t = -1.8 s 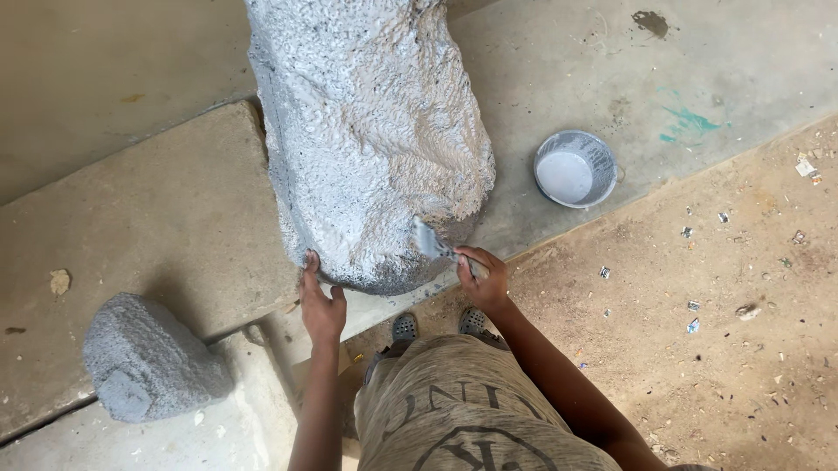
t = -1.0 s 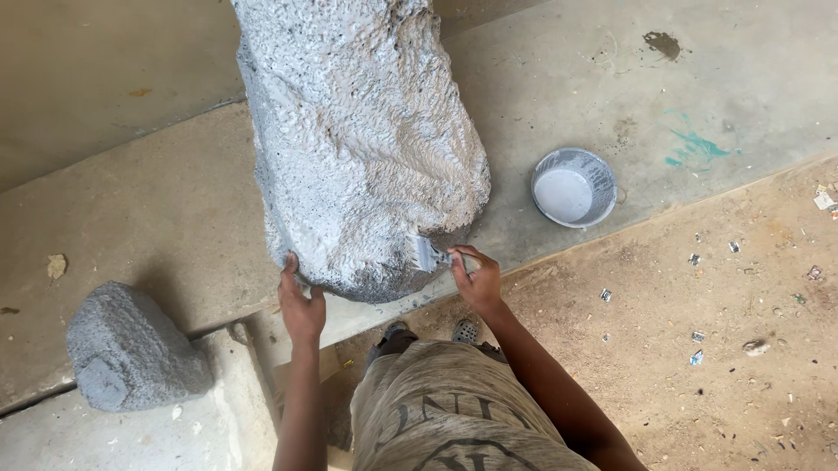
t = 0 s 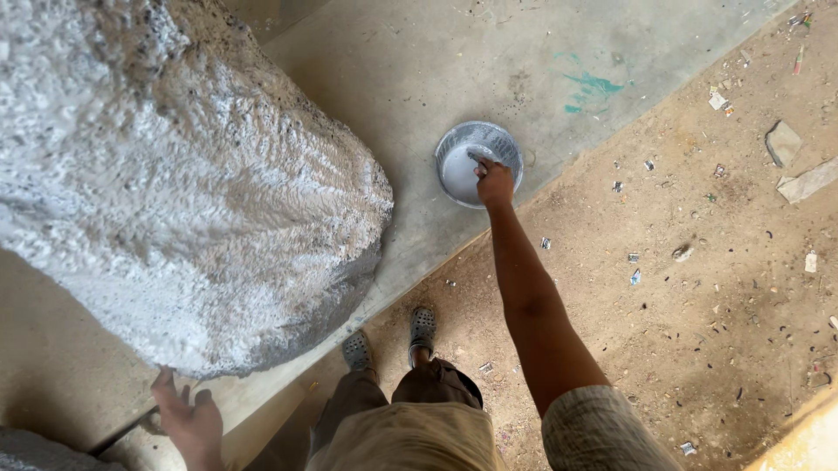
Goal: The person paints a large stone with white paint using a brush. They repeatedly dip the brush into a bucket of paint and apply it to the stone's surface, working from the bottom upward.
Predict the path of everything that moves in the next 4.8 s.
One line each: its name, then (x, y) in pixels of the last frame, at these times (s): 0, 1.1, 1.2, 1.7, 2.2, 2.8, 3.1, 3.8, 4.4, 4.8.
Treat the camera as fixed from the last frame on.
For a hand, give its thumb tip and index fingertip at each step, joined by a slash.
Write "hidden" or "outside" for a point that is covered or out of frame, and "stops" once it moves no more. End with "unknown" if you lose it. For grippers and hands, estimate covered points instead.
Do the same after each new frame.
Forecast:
paintbrush: (481, 160) (523, 177) (527, 184) (539, 204) (495, 202) (480, 216) (407, 236) (412, 236) (443, 212) (434, 218)
large painted stone: (177, 190) (177, 185) (176, 181) (188, 178) (203, 176) (231, 190) (238, 180) (263, 165) (268, 154) (272, 153)
left hand: (202, 392)/(166, 366) (212, 383)/(175, 359) (214, 377)/(177, 354) (216, 368)/(176, 340) (218, 365)/(179, 336) (229, 358)/(188, 327) (236, 350)/(199, 317) (254, 335)/(234, 294) (263, 330)/(250, 289) (263, 328)/(253, 291)
right hand: (472, 165)/(476, 153) (531, 165)/(523, 174) (544, 174)/(533, 179) (564, 208)/(554, 207) (500, 222)/(493, 201) (504, 229)/(497, 221) (449, 238)/(434, 236) (448, 252)/(436, 250) (469, 215)/(457, 209) (461, 219)/(450, 216)

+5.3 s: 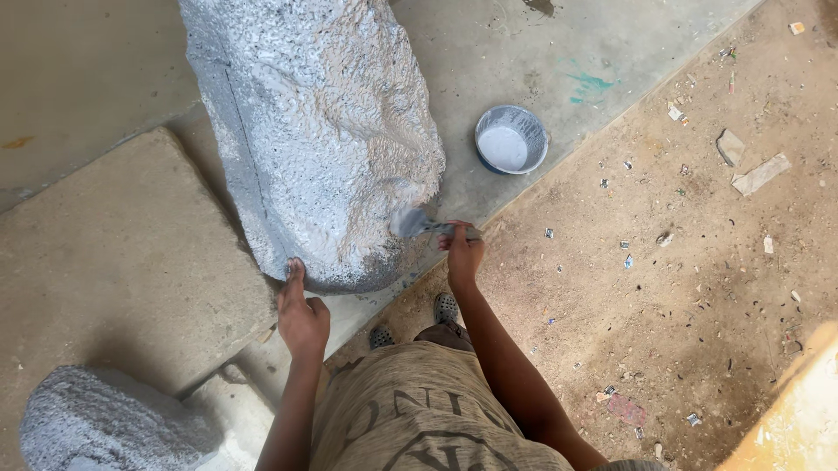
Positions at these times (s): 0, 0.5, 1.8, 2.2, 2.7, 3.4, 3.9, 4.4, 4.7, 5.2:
paintbrush: (433, 226) (440, 224) (425, 234) (424, 241) (416, 242) (422, 225) (407, 254) (409, 257) (429, 244) (424, 247)
right hand: (466, 224)/(455, 221) (467, 220)/(455, 218) (454, 242)/(446, 235) (432, 252)/(426, 242) (426, 256)/(423, 244) (437, 234)/(433, 224) (417, 254)/(412, 248) (422, 251)/(419, 250) (455, 236)/(444, 239) (446, 244)/(439, 246)

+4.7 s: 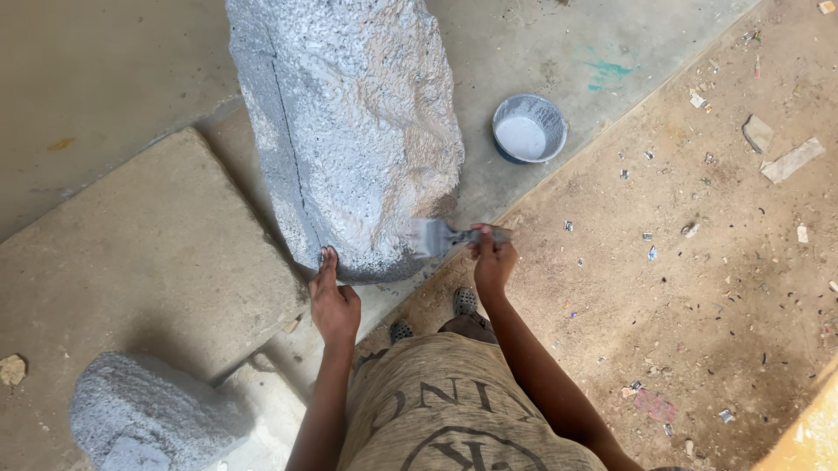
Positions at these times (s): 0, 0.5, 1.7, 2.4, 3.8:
paintbrush: (452, 237) (447, 240) (449, 237) (436, 243) (451, 243)
right hand: (477, 228)/(467, 231) (468, 236)/(461, 238) (458, 228)/(454, 228) (450, 235)/(444, 233) (481, 233)/(468, 238)

